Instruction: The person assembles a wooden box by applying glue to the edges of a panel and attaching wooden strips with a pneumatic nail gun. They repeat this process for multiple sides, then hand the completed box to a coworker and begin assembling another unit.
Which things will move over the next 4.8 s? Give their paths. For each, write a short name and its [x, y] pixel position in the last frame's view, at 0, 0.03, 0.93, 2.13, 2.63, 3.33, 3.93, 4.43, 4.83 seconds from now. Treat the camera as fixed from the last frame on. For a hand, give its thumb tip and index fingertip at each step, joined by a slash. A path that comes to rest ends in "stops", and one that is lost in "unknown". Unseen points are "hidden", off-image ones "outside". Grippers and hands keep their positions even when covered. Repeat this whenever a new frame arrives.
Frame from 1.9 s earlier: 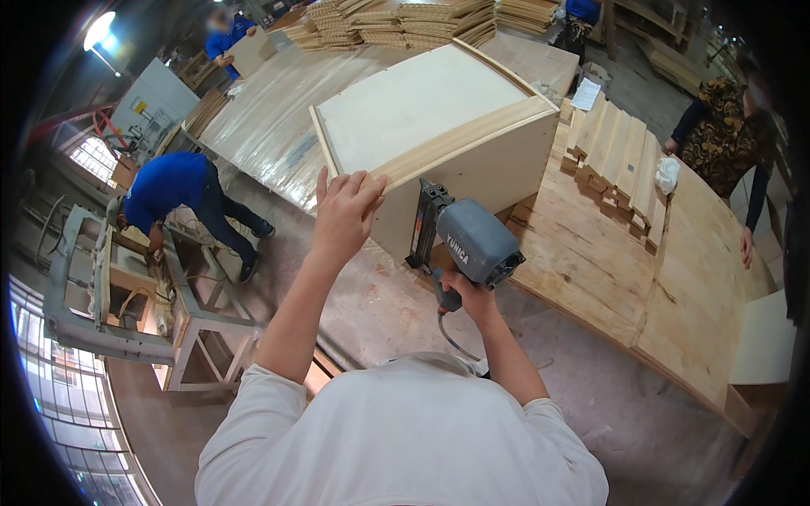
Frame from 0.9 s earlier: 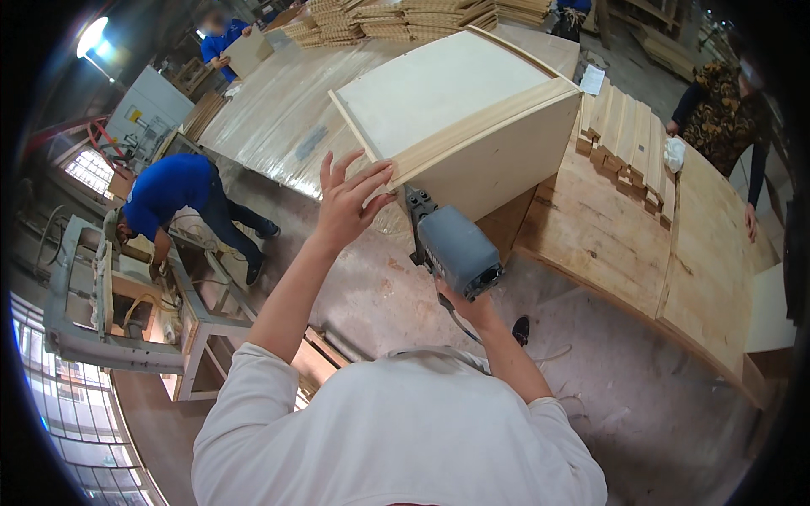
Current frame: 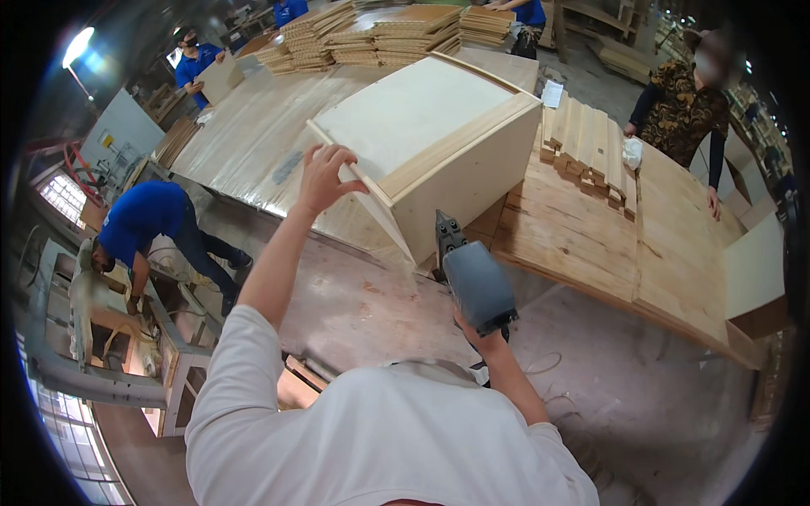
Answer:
gray pneumatic nail gun: [473, 281] [478, 288] [466, 294] [562, 225] [575, 217] [567, 214] stops
wooden drawer box with strips: [430, 149] [428, 153] [422, 157] [406, 161] [409, 151] [378, 200] [681, 169] [710, 215] [701, 212]
left hand: [372, 193]/[355, 165] [380, 198]/[361, 169] [432, 207]/[419, 190] [351, 189]/[317, 181] [338, 212]/[303, 200] [312, 308]/[283, 279] [618, 174]/[601, 125] [704, 190]/[680, 154] [651, 169]/[652, 173]
right hand: [449, 307]/[456, 284] [452, 309]/[458, 287] [453, 305]/[469, 285] [555, 244]/[571, 214] [513, 216]/[521, 196] [476, 233]/[461, 229] [701, 261]/[693, 252] [734, 274]/[726, 271] [705, 271]/[713, 261]

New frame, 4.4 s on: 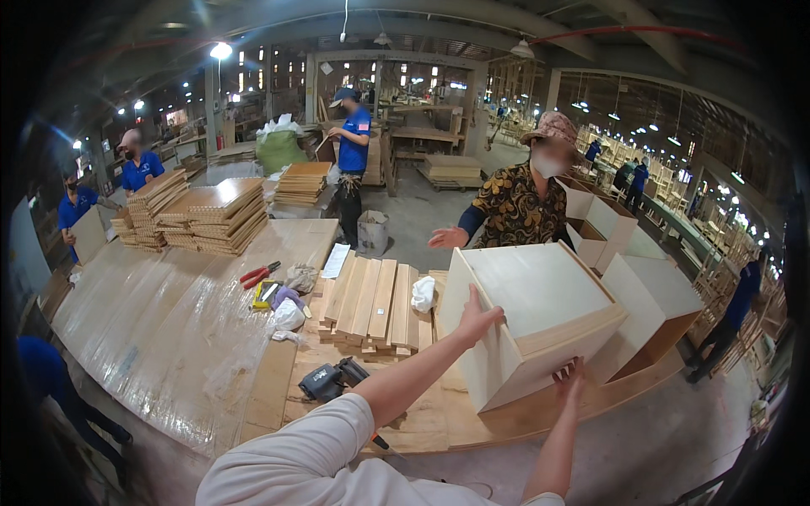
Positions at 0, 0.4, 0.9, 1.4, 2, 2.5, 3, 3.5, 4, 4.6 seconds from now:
gray pneumatic nail gun: [335, 382] [335, 382] [336, 393] [348, 390] stops
left hand: [500, 311]/[467, 284] [418, 326]/[431, 323] [221, 398]/[241, 386] [190, 454]/[202, 443] [249, 455]/[238, 456] [238, 451]/[231, 455] outside outside outside outside
right hand: [582, 357]/[576, 355] [520, 397]/[531, 380] [352, 416]/[348, 399] [342, 405]/[343, 387] stops

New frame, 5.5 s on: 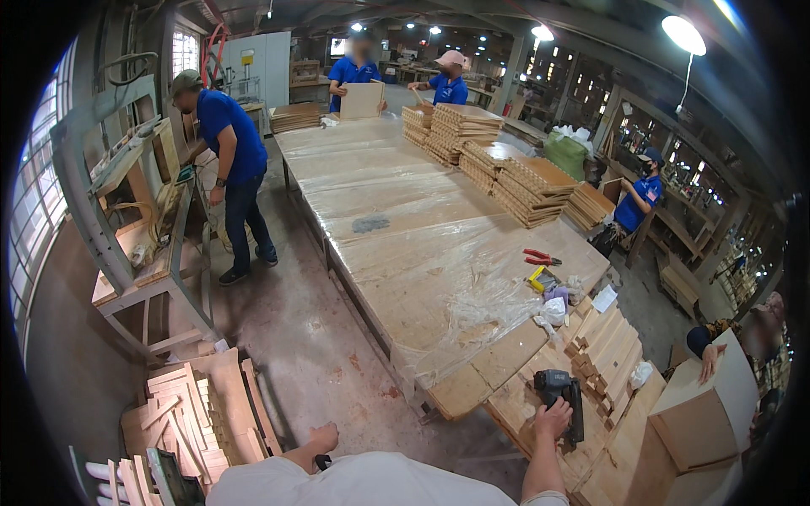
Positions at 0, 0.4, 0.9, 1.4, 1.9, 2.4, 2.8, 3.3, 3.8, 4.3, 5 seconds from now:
left hand: [341, 432]/[336, 431] [342, 436]/[336, 437] [338, 438]/[336, 439] [339, 438]/[340, 435] [345, 443]/[353, 437] [350, 439]/[344, 439] [344, 442]/[355, 434] [350, 444]/[349, 444] [349, 458]/[347, 454] [350, 455]/[349, 452] [349, 450]/[344, 441]

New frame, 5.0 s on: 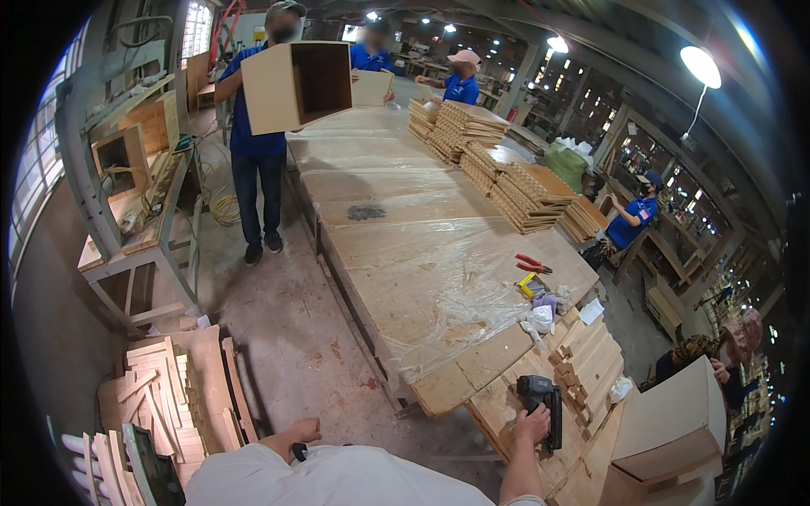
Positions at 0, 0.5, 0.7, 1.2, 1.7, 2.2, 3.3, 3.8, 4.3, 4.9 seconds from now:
gray pneumatic nail gun: [539, 404] [540, 403] [540, 404] [540, 404] [540, 403] [539, 403] [537, 405] [628, 343] [617, 311] [612, 312]
plain dovetailed wooden drawer box: [296, 86] [296, 86] [296, 86] [296, 86] [296, 86] [412, 202] [485, 279] stops
left hand: [327, 439]/[322, 430] [335, 435]/[327, 434] [334, 433]/[327, 431] [331, 436]/[326, 434] [375, 405]/[369, 409] [412, 249]/[395, 237] [435, 351]/[438, 333] stops
right hand: [528, 412]/[542, 405] [528, 412]/[542, 405] [529, 412]/[541, 406] [529, 412]/[542, 406] [528, 412]/[542, 405] [526, 413]/[541, 406] [524, 413]/[546, 395] [632, 349]/[630, 333] [620, 296]/[620, 295] [619, 302]/[614, 298]

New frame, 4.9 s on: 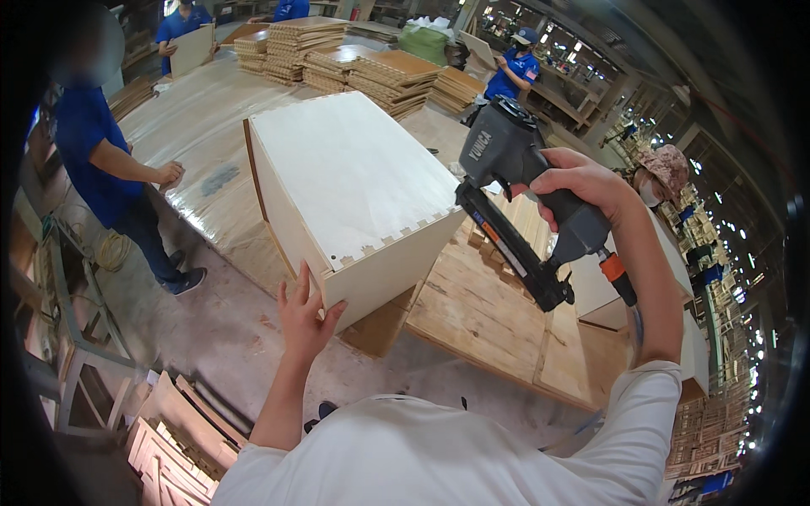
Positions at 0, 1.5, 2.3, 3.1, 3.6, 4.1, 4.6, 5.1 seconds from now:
gray pneumatic nail gun: [528, 196] [491, 248] [465, 238] [546, 183] [535, 212] [534, 214] [477, 203] [434, 198]
plain dovetailed wooden drawer box: [351, 209] [321, 210] [296, 192] [373, 187] [367, 184] [359, 196] [348, 199] [325, 204]
left hand: [342, 304]/[336, 287] [281, 268]/[280, 275] [187, 228]/[189, 235] [434, 306]/[431, 290] [309, 298]/[301, 307] [313, 285]/[293, 271] [315, 285]/[303, 281] [319, 285]/[306, 283]
right hand: [535, 183]/[524, 178] [506, 270]/[492, 248] [471, 257]/[468, 237] [568, 172]/[553, 167] [549, 199]/[538, 196] [543, 202]/[535, 198] [493, 199]/[479, 189] [451, 199]/[434, 185]

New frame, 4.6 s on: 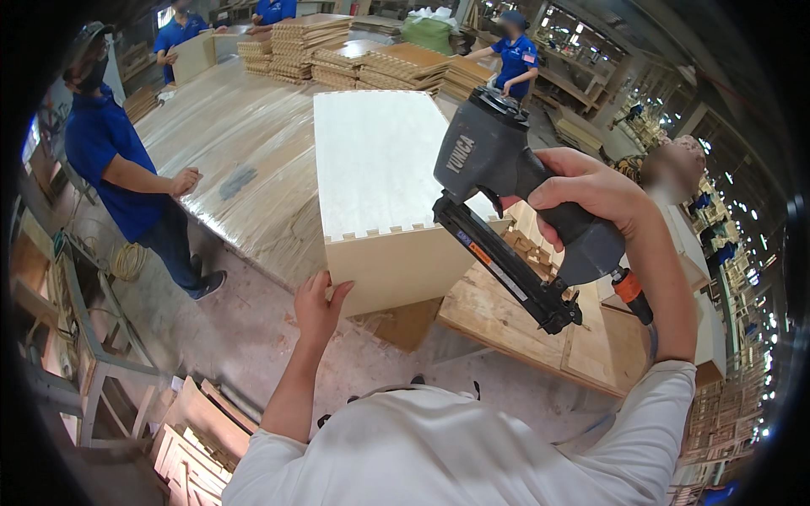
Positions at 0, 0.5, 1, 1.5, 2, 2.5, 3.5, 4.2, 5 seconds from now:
gray pneumatic nail gun: [519, 202] [482, 200] [414, 204] [593, 260] [530, 293] [524, 294] [565, 255] [568, 193] [541, 201]
plain dovetailed wooden drawer box: [395, 202] [371, 208] [362, 223] [396, 198] [436, 123] [352, 114] [451, 193] [414, 199] [402, 206]
left hand: [349, 285]/[336, 282] [353, 285]/[340, 284] [355, 288]/[340, 287] [356, 297]/[353, 296] [340, 149]/[322, 133] [358, 245]/[338, 211] [310, 196]/[326, 194] [321, 198]/[327, 186] [319, 191]/[330, 185]
right hand: [536, 198]/[518, 188] [501, 202]/[479, 186] [429, 205]/[421, 201] [611, 267]/[605, 230] [532, 294]/[534, 283] [522, 295]/[525, 287] [572, 256]/[567, 241] [576, 181]/[568, 177] [558, 202]/[544, 196]

